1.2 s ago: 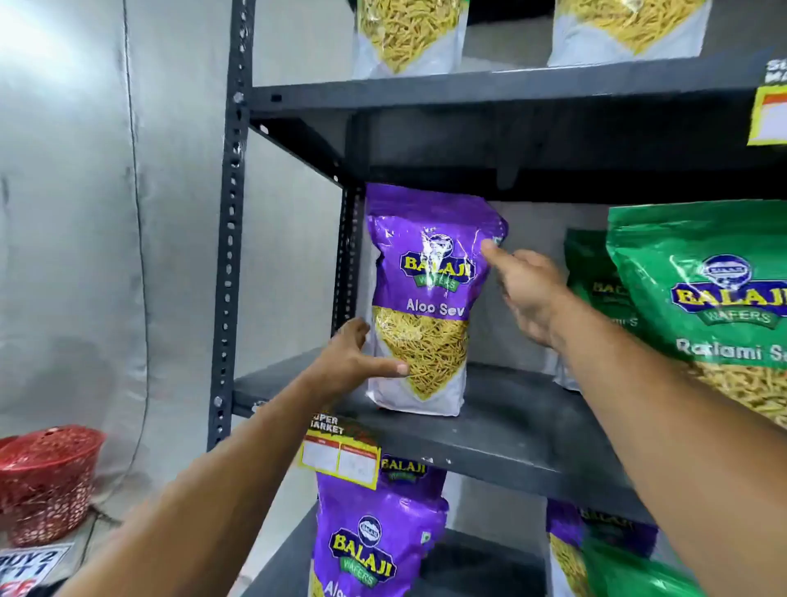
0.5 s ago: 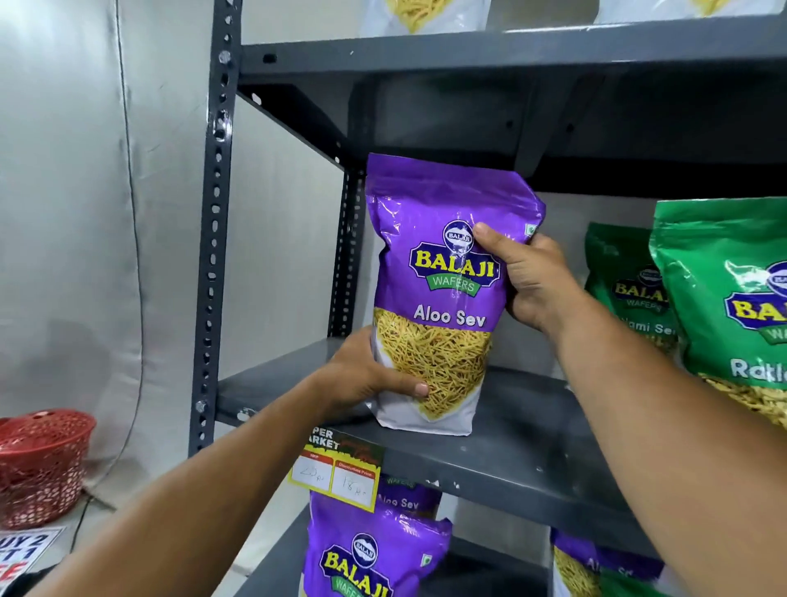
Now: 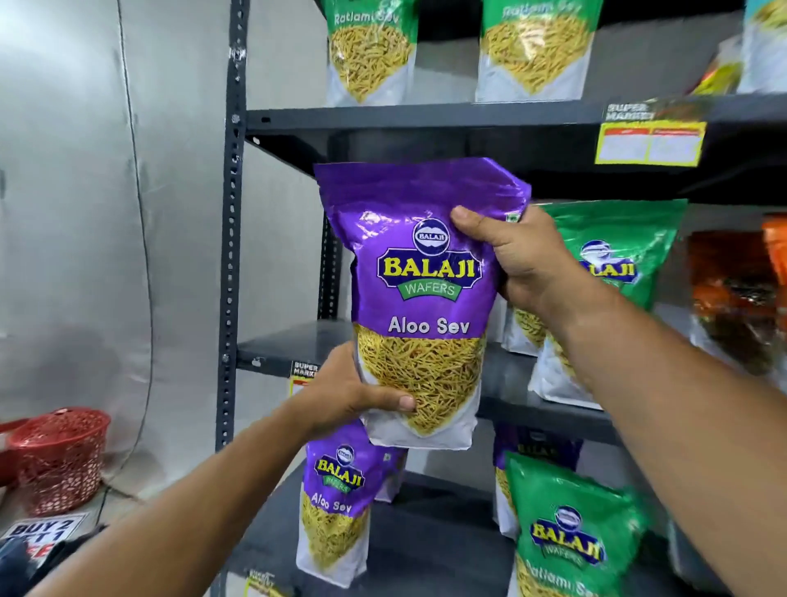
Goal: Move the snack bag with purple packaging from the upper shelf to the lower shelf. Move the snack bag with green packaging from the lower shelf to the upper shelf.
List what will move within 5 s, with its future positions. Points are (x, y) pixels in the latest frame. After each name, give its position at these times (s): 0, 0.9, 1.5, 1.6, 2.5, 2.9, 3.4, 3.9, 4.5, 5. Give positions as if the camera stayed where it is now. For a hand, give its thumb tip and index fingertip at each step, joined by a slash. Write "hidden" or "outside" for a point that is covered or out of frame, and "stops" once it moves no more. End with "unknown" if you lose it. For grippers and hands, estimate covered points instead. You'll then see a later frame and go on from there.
purple Aloo Sev snack bag: (424, 303) (433, 540) (442, 511) stops
green Ratlami Sev snack bag: (568, 542) (568, 542) (568, 542) (568, 542) (582, 568) (589, 594) (525, 534) (468, 282) (452, 281) (447, 275)
left hand: (410, 405)/(413, 361) outside/(407, 561) (436, 587)/(417, 532) (436, 593)/(407, 532) outside outside outside (426, 412)/(416, 365) (424, 360)/(415, 336) (422, 365)/(405, 333)
right hand: (447, 223)/(452, 207) (473, 461)/(469, 452) (477, 455)/(479, 446) (483, 457)/(482, 429) (602, 503)/(601, 500) (617, 507)/(627, 514) (572, 453)/(570, 449) (505, 197)/(526, 212) (475, 221)/(508, 227) (463, 286)/(479, 287)

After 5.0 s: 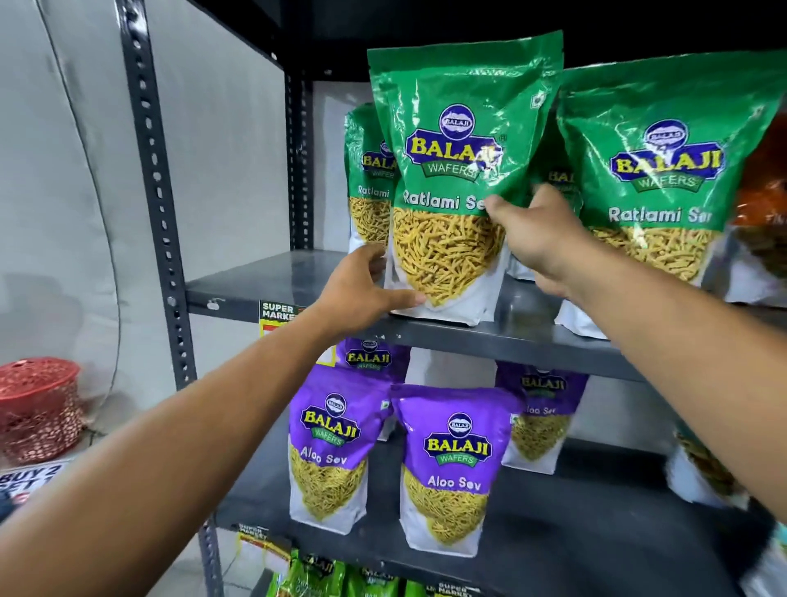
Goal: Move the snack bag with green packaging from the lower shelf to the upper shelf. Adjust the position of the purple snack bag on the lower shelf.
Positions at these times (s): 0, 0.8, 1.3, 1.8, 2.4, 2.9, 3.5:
purple Aloo Sev snack bag: (453, 469) (453, 469) (453, 469) (453, 469) (453, 469) (457, 461) (576, 487)
green Ratlami Sev snack bag: (454, 185) (393, 180) (355, 177) (354, 196) stops
left hand: (429, 301)/(404, 262) (352, 296)/(345, 283) (304, 290)/(320, 261) (287, 298)/(269, 268) (386, 535)/(373, 491) (417, 525)/(420, 506) (499, 552)/(523, 524)
right hand: (484, 193)/(501, 196) (417, 303)/(423, 276) (377, 296)/(394, 265) (390, 315)/(412, 253) (504, 541)/(514, 491) (480, 544)/(484, 501) (603, 581)/(599, 533)

